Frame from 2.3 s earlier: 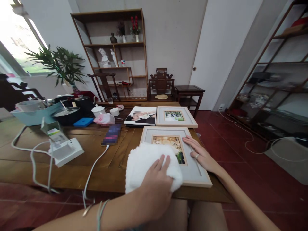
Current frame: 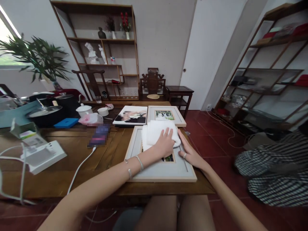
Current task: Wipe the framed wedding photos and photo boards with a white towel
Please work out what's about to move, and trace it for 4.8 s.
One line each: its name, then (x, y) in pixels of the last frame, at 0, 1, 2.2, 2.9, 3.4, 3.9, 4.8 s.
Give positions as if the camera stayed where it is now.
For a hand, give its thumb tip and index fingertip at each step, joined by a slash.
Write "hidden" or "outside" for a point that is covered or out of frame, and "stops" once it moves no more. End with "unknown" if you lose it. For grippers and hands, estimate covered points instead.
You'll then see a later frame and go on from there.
white towel: (160, 135) (129, 123) (132, 131) (131, 163) (134, 138) (131, 158) (137, 167)
left hand: (171, 147)/(171, 143) (135, 136)/(137, 139) (138, 140)/(141, 137) (137, 178)/(142, 174) (139, 148)/(142, 145) (141, 170)/(142, 165) (152, 184)/(153, 174)
right hand: (179, 151)/(178, 131) (180, 151)/(172, 138) stops

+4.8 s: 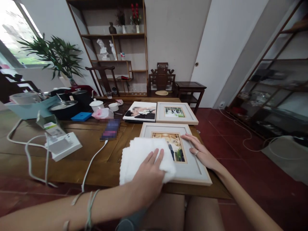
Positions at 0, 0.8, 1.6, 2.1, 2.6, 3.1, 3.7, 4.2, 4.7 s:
white towel: (147, 162) (164, 172) (162, 147) (166, 144) (172, 144) (143, 149) (140, 130) (135, 161) (141, 132)
left hand: (162, 180)/(163, 171) (179, 197)/(178, 185) (174, 165)/(173, 157) (179, 158)/(179, 151) (186, 161)/(185, 155) (151, 155)/(154, 155) (147, 134)/(149, 134) (145, 174)/(146, 176) (148, 142)/(149, 139)
right hand: (191, 149)/(183, 137) (191, 149)/(183, 137) (191, 149)/(183, 136) (190, 149)/(184, 134) (194, 141)/(189, 129) (190, 150)/(182, 135) stops

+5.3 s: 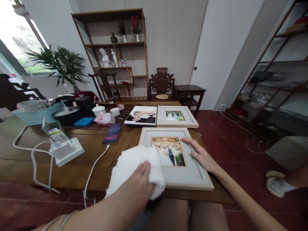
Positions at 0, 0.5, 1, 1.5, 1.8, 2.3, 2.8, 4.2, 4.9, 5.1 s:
white towel: (136, 173) (144, 134) (143, 168) (156, 148) (153, 137) (155, 171) (157, 135) (170, 148) (174, 171) (161, 153)
left hand: (146, 194)/(150, 180) (152, 145)/(153, 140) (155, 188)/(156, 176) (167, 162)/(168, 156) (163, 148)/(163, 144) (167, 195)/(168, 183) (167, 146)/(167, 140) (178, 165)/(180, 161) (190, 198)/(190, 186) (171, 170)/(173, 164)
right hand: (193, 154)/(183, 140) (192, 155)/(182, 140) (192, 155)/(183, 139) (188, 151)/(181, 139) (189, 151)/(181, 139) (189, 151)/(181, 139) (189, 152)/(181, 139) (191, 152)/(187, 134) (190, 152)/(182, 141) (191, 153)/(182, 144)

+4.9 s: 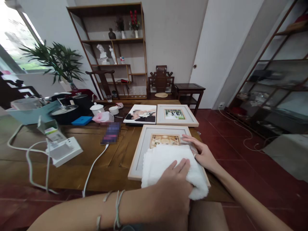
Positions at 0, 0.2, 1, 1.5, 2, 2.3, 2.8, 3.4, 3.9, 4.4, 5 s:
white towel: (174, 171) (160, 153) (140, 142) (140, 145) (135, 166) (140, 147) (141, 139) (140, 133) (134, 161) (144, 131) (147, 174)
left hand: (191, 198)/(190, 186) (171, 170)/(172, 164) (147, 152)/(149, 151) (147, 157)/(150, 153) (146, 183)/(149, 175) (147, 162)/(149, 157) (151, 152)/(151, 149) (146, 144)/(148, 139) (140, 181)/(145, 174) (149, 143)/(153, 139) (160, 201)/(164, 186)

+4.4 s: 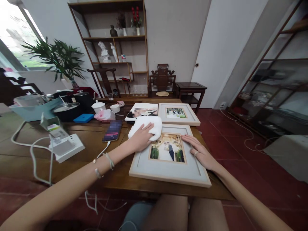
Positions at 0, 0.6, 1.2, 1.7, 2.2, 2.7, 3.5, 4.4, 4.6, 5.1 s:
white towel: (145, 129) (148, 171) (151, 139) (159, 144) (163, 158) (164, 135) (173, 174) (143, 134) (139, 150) (143, 131)
left hand: (151, 141)/(154, 137) (161, 197)/(165, 182) (163, 154)/(162, 149) (170, 159)/(171, 152) (178, 179)/(175, 172) (177, 147)/(177, 141) (187, 201)/(184, 191) (143, 145)/(149, 145) (141, 168)/(147, 168) (147, 144)/(151, 142)
right hand: (190, 149)/(181, 138) (190, 150)/(181, 138) (190, 149)/(181, 138) (189, 148)/(181, 137) (189, 149)/(181, 138) (188, 148)/(184, 134) (188, 145)/(186, 132) (192, 151)/(182, 139) stops

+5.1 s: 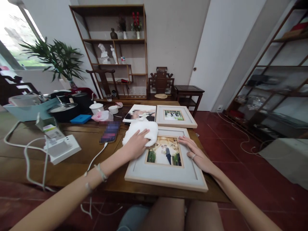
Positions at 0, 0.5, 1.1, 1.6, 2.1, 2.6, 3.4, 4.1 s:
white towel: (141, 133) (132, 166) (144, 130) (134, 181) (147, 133) (151, 180) (154, 154) (153, 132)
left hand: (145, 146)/(148, 144) (140, 183)/(147, 175) (151, 141)/(153, 136) (146, 212)/(149, 192) (154, 145)/(156, 140) (164, 210)/(167, 191) (164, 174)/(165, 167) (165, 145)/(166, 140)

